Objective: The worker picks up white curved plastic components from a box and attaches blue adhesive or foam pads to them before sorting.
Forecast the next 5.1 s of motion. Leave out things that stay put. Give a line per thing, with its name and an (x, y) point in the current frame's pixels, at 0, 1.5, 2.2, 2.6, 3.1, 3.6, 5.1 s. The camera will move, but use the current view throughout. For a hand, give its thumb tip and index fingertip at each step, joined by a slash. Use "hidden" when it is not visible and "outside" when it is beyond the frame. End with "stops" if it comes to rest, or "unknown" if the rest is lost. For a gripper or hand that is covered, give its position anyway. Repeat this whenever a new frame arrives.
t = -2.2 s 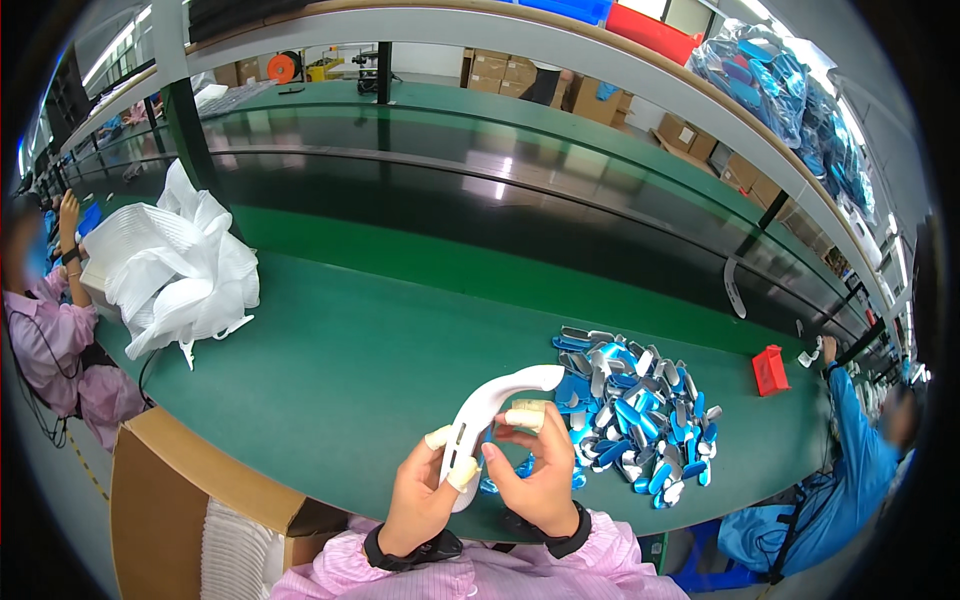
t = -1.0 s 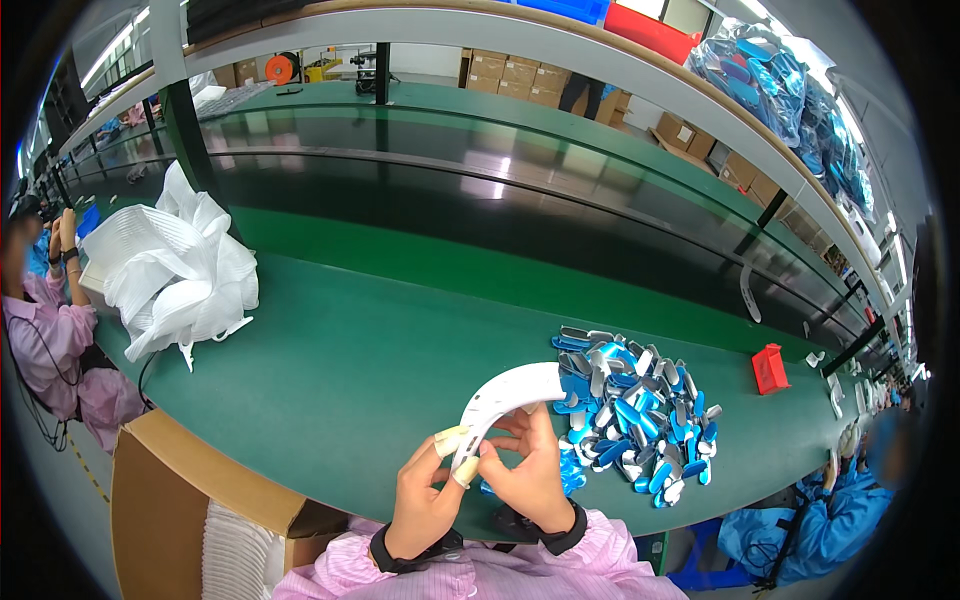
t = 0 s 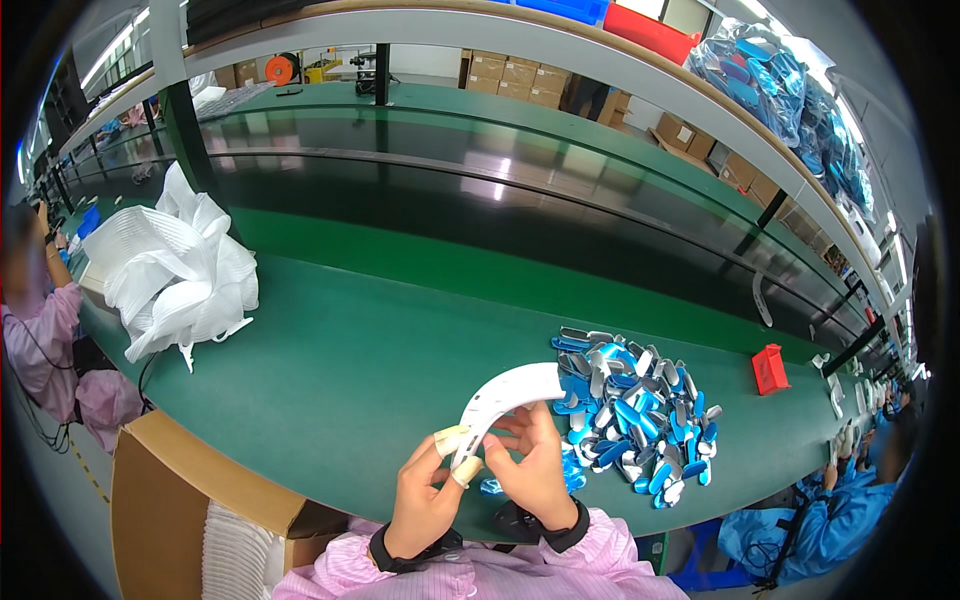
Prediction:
white curved plastic shell with gray insert: (492, 399) (462, 402) (457, 402) (559, 250) (662, 266) stops
wad of peeled blue film: (571, 474) (571, 474) (571, 474) (571, 474) (571, 474) (571, 474) (626, 555)
right hand: (481, 441)/(499, 393) (474, 453)/(492, 415) (494, 478)/(485, 448) (555, 312)/(560, 295) (525, 491)/(521, 453) (610, 547)/(610, 534) (633, 555)/(636, 540)

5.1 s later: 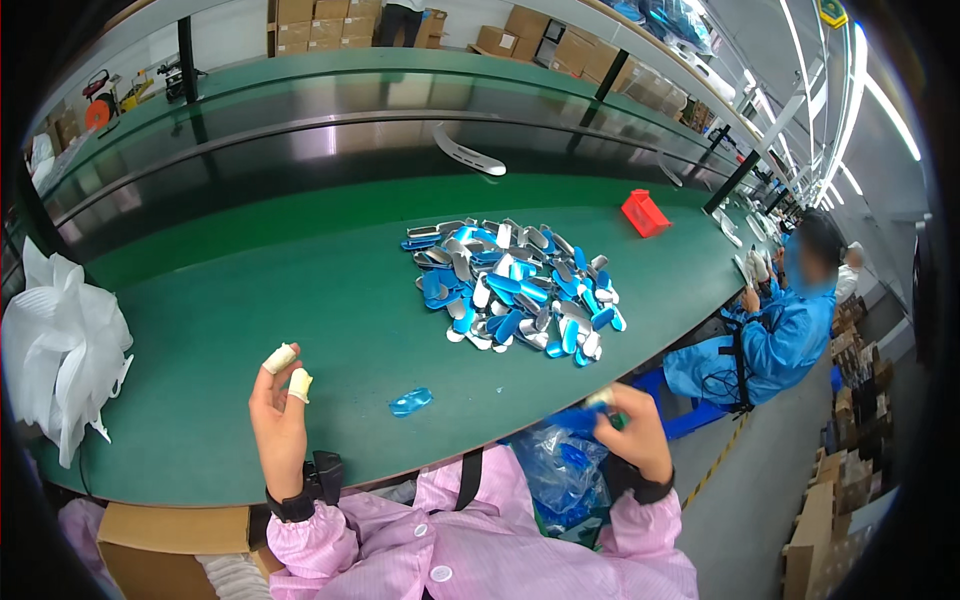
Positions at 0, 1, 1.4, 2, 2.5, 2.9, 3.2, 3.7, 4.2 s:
left hand: (299, 379)/(290, 349) (231, 379)/(219, 347) (288, 379)/(280, 342) (593, 414)/(608, 388) (219, 596)/(177, 570) outside outside outside unknown
right hand: (587, 421)/(581, 405) (341, 485)/(317, 438) (494, 418)/(525, 385) (599, 432)/(592, 411) (381, 406)/(363, 400) (293, 522)/(284, 524) (295, 506)/(287, 508) (297, 505)/(289, 508) (299, 509)/(284, 501)

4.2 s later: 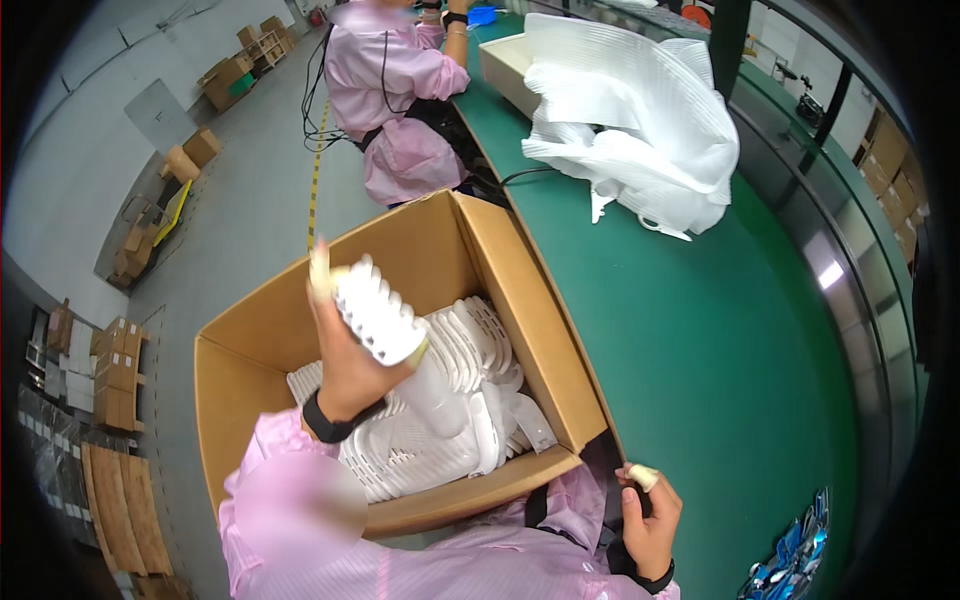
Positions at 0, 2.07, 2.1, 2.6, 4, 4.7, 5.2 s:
stack of white curved plastic shells: (398, 342) (726, 491) stops
stack of white curved plastic shells: (375, 472) (356, 476) (355, 473) (634, 366) (705, 420) stops
stack of white curved plastic shells: hidden hidden hidden hidden (345, 489) (434, 435) (460, 430)
left hand: (415, 348)/(327, 254) (349, 452)/(313, 431) (346, 448)/(310, 424) (652, 354)/(667, 234) (319, 463)/(287, 457) (433, 451)/(454, 436) (455, 457)/(483, 464)
right hand: (624, 494)/(627, 475) (780, 511)/(812, 490) (780, 512)/(811, 491) (745, 519)/(776, 489) (767, 505)/(788, 486) (775, 534)/(797, 519) (767, 558)/(788, 547)

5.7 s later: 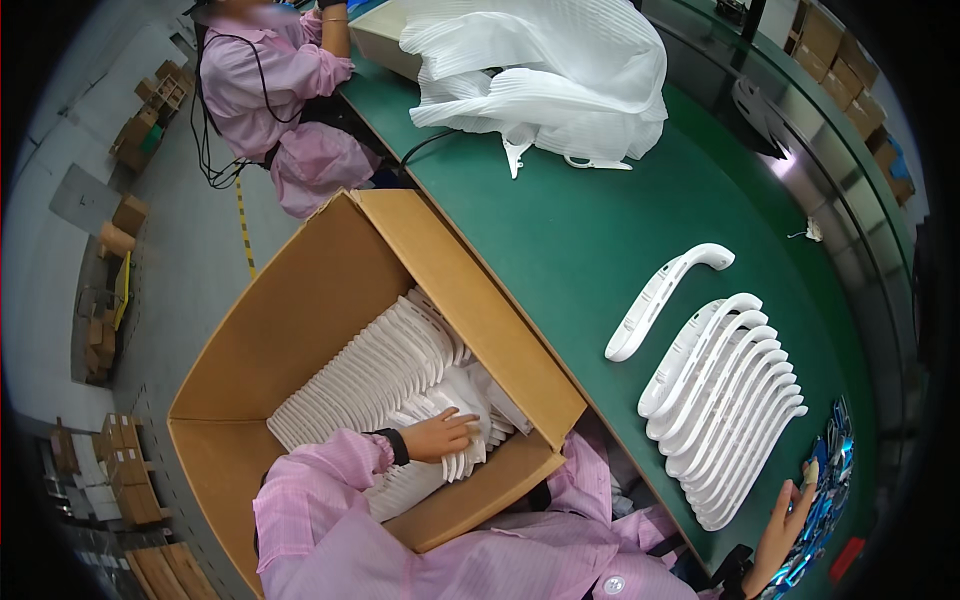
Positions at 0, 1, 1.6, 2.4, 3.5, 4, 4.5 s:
stack of white curved plastic shells: (450, 420) (409, 418) (366, 395) (342, 365) (581, 234) (593, 245) (697, 296)
thin white foam sheet: (408, 480) (388, 487) (398, 445) (404, 453) (488, 449) (488, 449) hidden
left hand: (446, 450)/(458, 443) (397, 417)/(406, 384) (333, 382)/(335, 363) (308, 376)/(301, 332) (626, 203)/(607, 165) (565, 207)/(567, 190) (662, 276)/(664, 202)
right hand: (792, 485)/(811, 464) (785, 478)/(809, 454) (783, 482)/(805, 459) (684, 514)/(718, 458) (755, 490)/(775, 465) (749, 486)/(775, 460) (760, 481)/(784, 454)

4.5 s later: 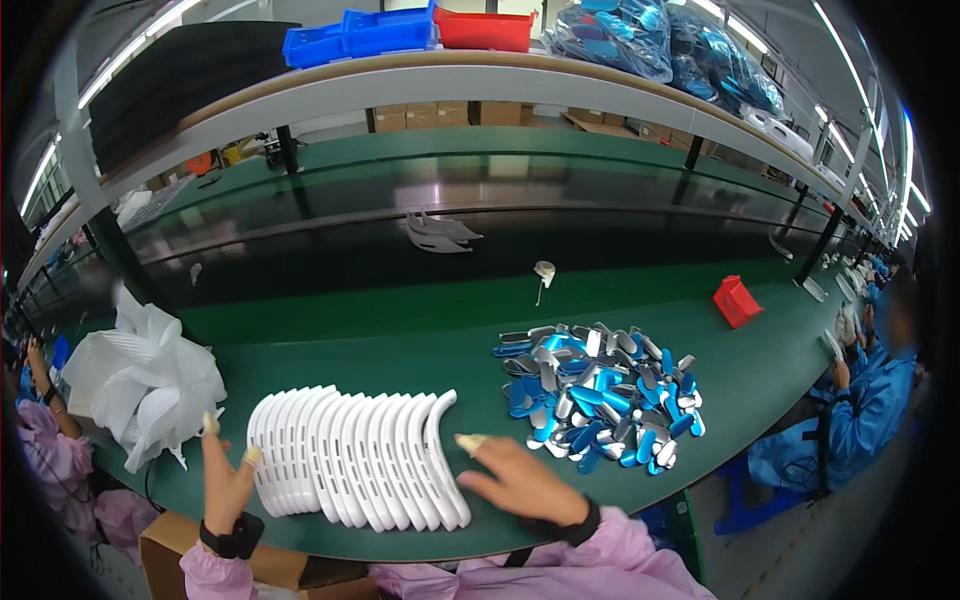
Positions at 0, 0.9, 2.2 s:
left hand: (265, 456)/(236, 417) (522, 431)/(500, 396) (487, 481)/(481, 446)
right hand: (469, 477)/(470, 442) (529, 401)/(515, 397) (532, 432)/(524, 406)

